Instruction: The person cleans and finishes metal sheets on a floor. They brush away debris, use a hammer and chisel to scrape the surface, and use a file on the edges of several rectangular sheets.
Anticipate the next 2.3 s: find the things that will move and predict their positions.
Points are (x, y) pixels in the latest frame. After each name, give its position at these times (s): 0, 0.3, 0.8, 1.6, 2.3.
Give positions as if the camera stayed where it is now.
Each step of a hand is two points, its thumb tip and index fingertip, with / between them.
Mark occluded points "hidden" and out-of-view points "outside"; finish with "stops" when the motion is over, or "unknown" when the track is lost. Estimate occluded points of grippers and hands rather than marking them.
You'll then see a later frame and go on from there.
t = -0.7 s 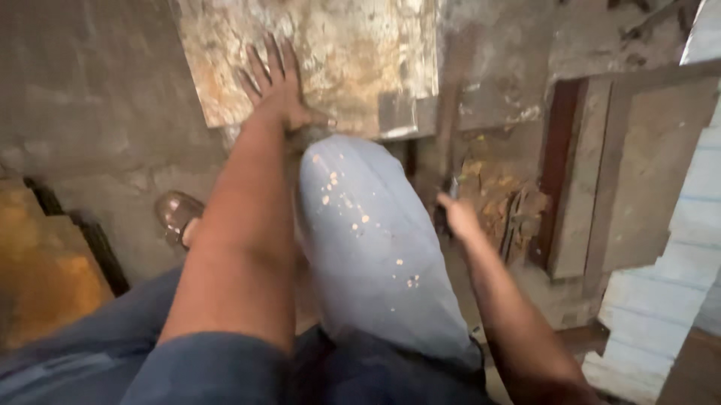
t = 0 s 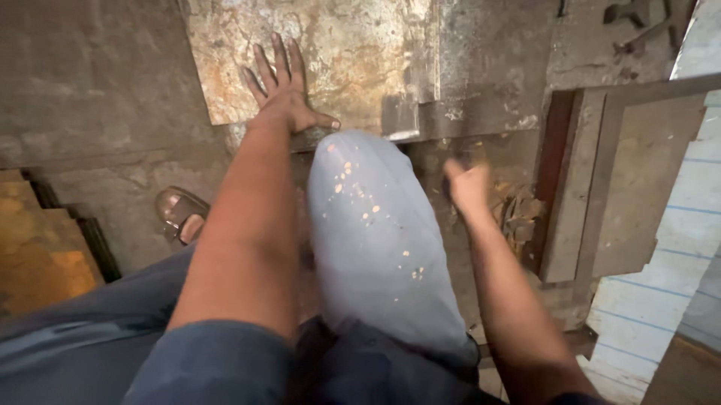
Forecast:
long metal file with dark handle: (460, 118) (491, 198) hidden hidden hidden
left hand: (336, 129)/(288, 40) (335, 130)/(290, 40) (327, 130)/(272, 32) outside (353, 67)/(295, 20)
right hand: (463, 159)/(476, 166) (464, 250)/(452, 259) (511, 107)/(475, 102) (509, 100)/(482, 139) (490, 73)/(483, 109)

